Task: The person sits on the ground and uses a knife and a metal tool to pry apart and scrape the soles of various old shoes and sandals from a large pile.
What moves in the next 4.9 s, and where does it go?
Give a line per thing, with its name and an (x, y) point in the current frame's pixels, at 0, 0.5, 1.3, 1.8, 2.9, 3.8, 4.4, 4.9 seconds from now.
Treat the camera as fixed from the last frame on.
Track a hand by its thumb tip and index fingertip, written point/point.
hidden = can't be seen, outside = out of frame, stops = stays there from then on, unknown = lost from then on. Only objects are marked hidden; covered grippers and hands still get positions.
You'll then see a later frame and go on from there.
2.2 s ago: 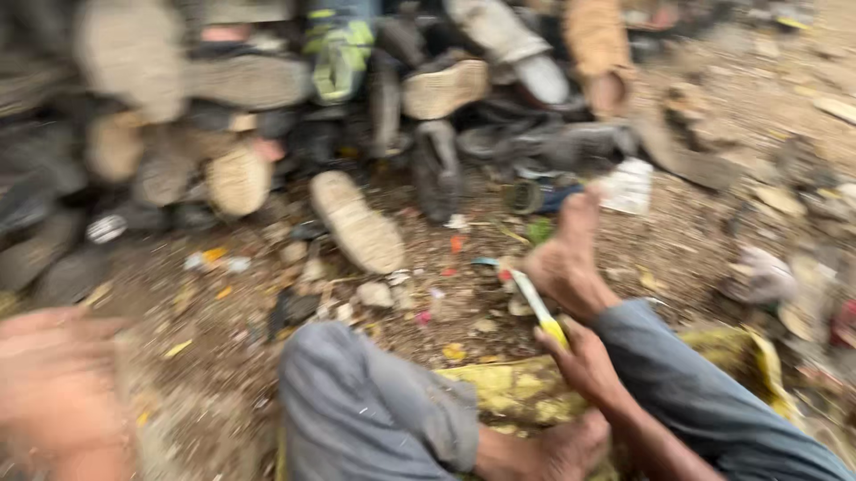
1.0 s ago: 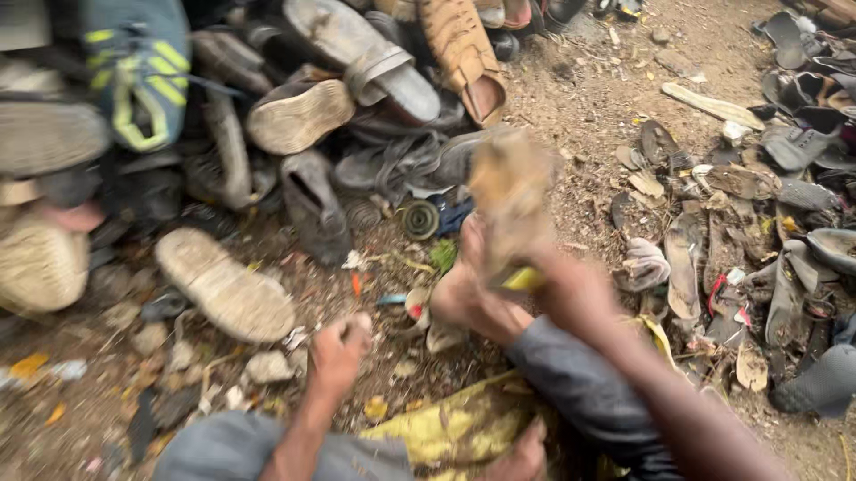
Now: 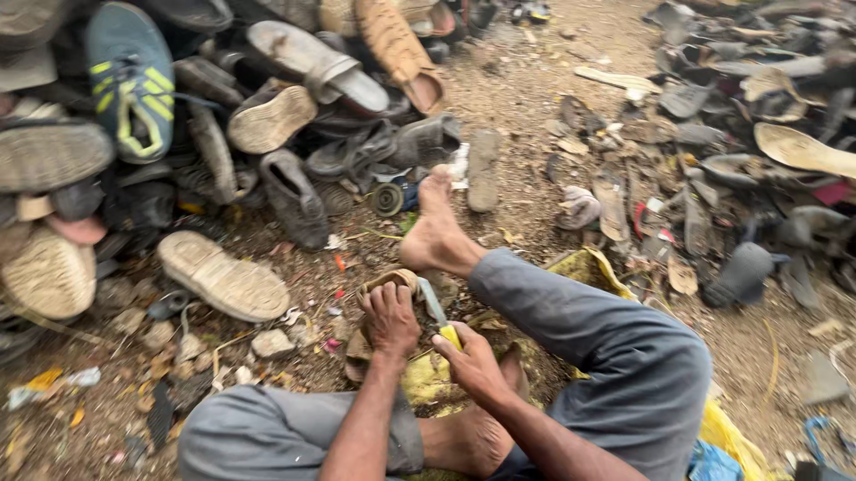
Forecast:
yellow-handled knife: (439, 315) (429, 315) (433, 314) (428, 317) (425, 361) (393, 356) (446, 291) (420, 304)
tan strapped sandal: (379, 314) (388, 293) (382, 314) (379, 316) (383, 323) (384, 307) (388, 318) (376, 286)
left hand: (403, 305)/(402, 290) (397, 302)/(392, 299) (395, 303)/(386, 302) (393, 304)/(385, 302) (348, 287)/(357, 287) (342, 295)/(304, 296) (419, 364)/(403, 351) (393, 312)/(391, 318)
right hand: (435, 341)/(436, 339) (440, 328)/(441, 332) (440, 331)/(442, 325) (441, 326)/(438, 324) (424, 365)/(427, 362) (404, 367)/(397, 365) (446, 313)/(450, 286) (433, 314)/(428, 299)

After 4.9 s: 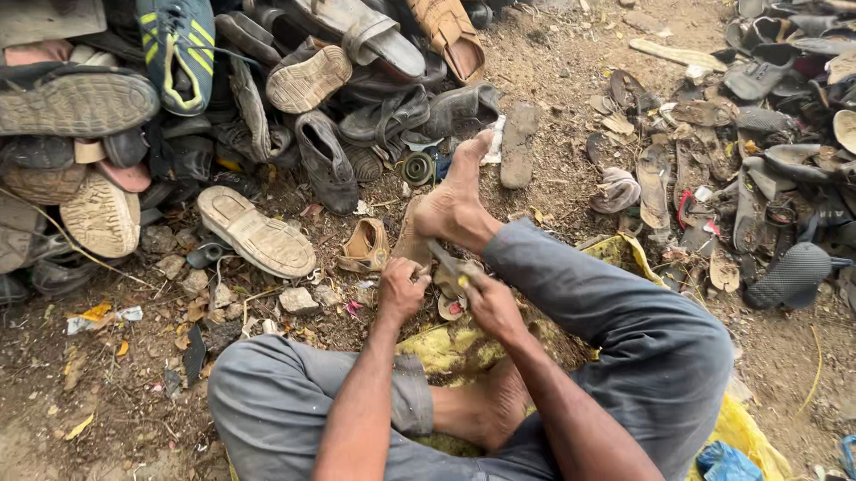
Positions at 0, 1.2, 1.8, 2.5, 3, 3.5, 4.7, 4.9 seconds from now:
yellow-handled knife: (452, 270) (417, 300) (413, 277) (398, 293) (428, 289) (448, 268) (559, 263) (463, 283)
left hand: (424, 275)/(422, 282) (397, 262)/(401, 276) (382, 278)/(378, 269) (372, 277)/(368, 273) (365, 275)/(367, 255) (342, 257)/(327, 249) (431, 302)/(432, 301) (449, 303)/(449, 302)
right hand: (465, 280)/(460, 266) (426, 313)/(421, 299) (416, 285)/(409, 264) (411, 313)/(396, 291) (437, 315)/(433, 292) (456, 290)/(461, 278) (462, 220)/(481, 197) (473, 307)/(470, 302)

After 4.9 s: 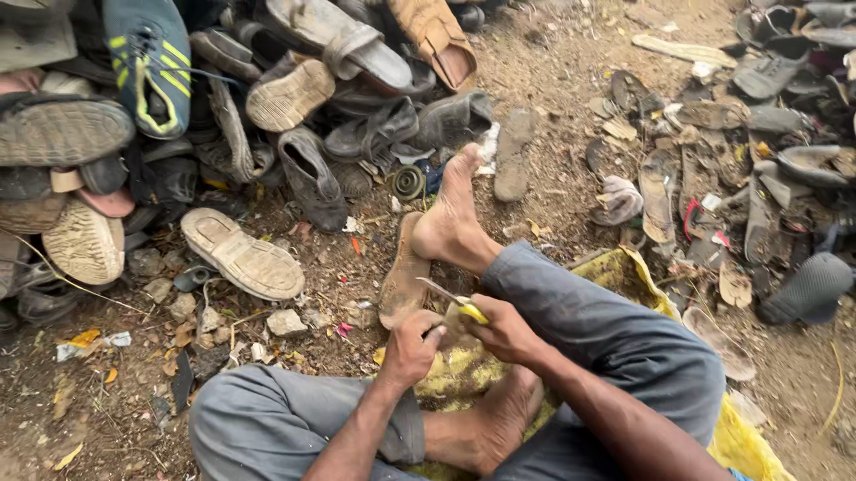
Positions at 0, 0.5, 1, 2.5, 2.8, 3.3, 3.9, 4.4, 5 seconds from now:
yellow-handled knife: (457, 302) (596, 262) (539, 249) (488, 286) (489, 278) (475, 279) (411, 282) (418, 300) (415, 302)
white sneaker: (242, 254) (242, 254) (242, 254) (367, 268) (381, 275) (393, 272) (413, 265) stops
left hand: (442, 326)/(443, 324) (389, 293)/(380, 304) (206, 379)/(181, 374) (336, 272)/(369, 243) (366, 291)/(343, 288) (356, 289)/(359, 287) (399, 288)/(396, 298) (399, 288)/(395, 309) (402, 286)/(401, 294)
right hand: (469, 328)/(466, 323) (576, 261)/(584, 261) (516, 277)/(520, 274) (488, 305)/(483, 293) (486, 301)/(483, 289) (486, 298)/(478, 299) (430, 304)/(436, 307) (426, 325)/(435, 323) (415, 311)/(419, 329)

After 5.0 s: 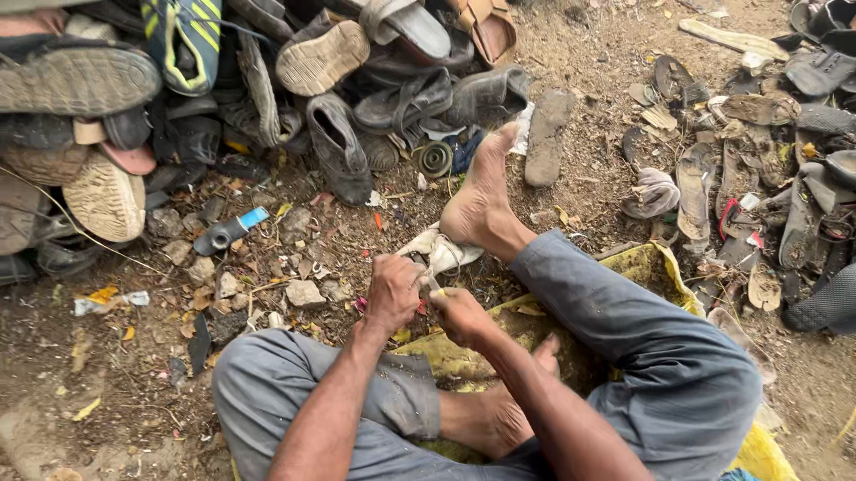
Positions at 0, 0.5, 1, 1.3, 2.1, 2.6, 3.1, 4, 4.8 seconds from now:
yellow-handled knife: (435, 287) (416, 313) (428, 316) (440, 323) (466, 337) (463, 331) (460, 325) (461, 293) (447, 332)
white sneaker: (435, 254) (434, 260) (442, 260) (461, 258) (485, 272) (489, 272) (485, 278) (428, 296) (431, 293)
left hand: (425, 270)/(423, 278) (425, 278)/(424, 278) (413, 294)/(419, 279) (456, 307)/(458, 308) (502, 280)/(500, 279) (495, 253)/(496, 247) (440, 283)/(475, 278) (452, 277)/(445, 279) (446, 265)/(439, 269)
right hand: (434, 297)/(436, 315) (407, 317)/(409, 325) (431, 327)/(430, 338) (453, 317)/(451, 326) (459, 339)/(456, 357) (459, 313)/(450, 325) (453, 336)/(446, 350) (457, 301)/(462, 310) (447, 343)/(456, 362)

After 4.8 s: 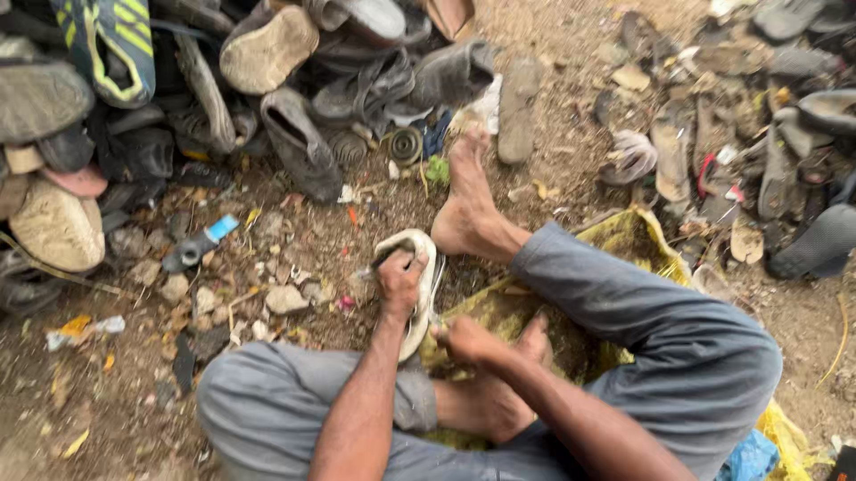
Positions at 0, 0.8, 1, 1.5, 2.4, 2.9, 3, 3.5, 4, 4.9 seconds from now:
yellow-handled knife: (436, 322) (448, 323) (445, 313) (438, 289) (443, 296) (435, 318) (433, 312) (420, 319) (430, 329) (424, 246)
white sneaker: (412, 287) (409, 268) (424, 283) (395, 233) (393, 244) (392, 245) (398, 248) (396, 244) (391, 252) (396, 245)
left hand: (424, 257)/(418, 261) (438, 272)/(434, 274) (460, 281)/(460, 278) (415, 225)/(418, 224) (388, 215)/(388, 220) (385, 216)/(388, 221) (388, 219)/(391, 225) (374, 216)/(379, 217) (353, 217)/(361, 220) (377, 264)/(360, 258)
right hand: (437, 334)/(449, 351) (445, 328)/(451, 327) (464, 336)/(461, 334) (443, 293)/(444, 287) (448, 307)/(453, 305) (446, 341)/(450, 334) (432, 319)/(435, 310) (417, 322)/(421, 329) (434, 341)/(437, 322) (426, 259)/(426, 253)

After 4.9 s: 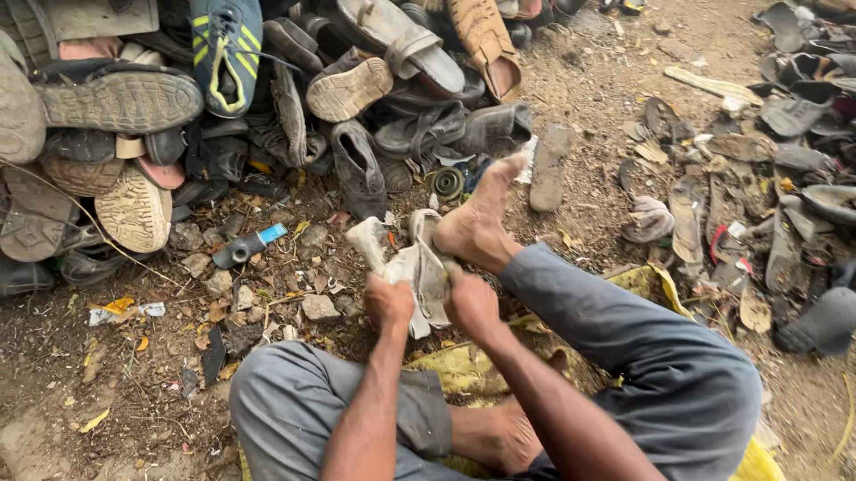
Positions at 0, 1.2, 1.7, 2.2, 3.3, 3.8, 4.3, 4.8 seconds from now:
yellow-handled knife: (448, 271) (456, 341) (467, 288) (454, 282) (624, 244) (466, 293) (441, 310) hidden
dark shoe with grey sole: (289, 114) (289, 114) (289, 114) (289, 114) (289, 114) (289, 114) (270, 87) (390, 271)
left hand: (401, 283)/(385, 275) (372, 313)/(350, 316) (405, 294)/(382, 288) (429, 332)/(408, 289) (410, 301)/(403, 309) (69, 451)/(65, 445) (292, 128)/(277, 130) (450, 293)/(421, 293)
right hand: (449, 283)/(449, 277) (469, 364)/(464, 345) (454, 310)/(471, 315) (451, 313)/(449, 321) (503, 266)/(504, 275) (456, 324)/(455, 327) (449, 327)/(448, 324) (444, 330)/(431, 296)

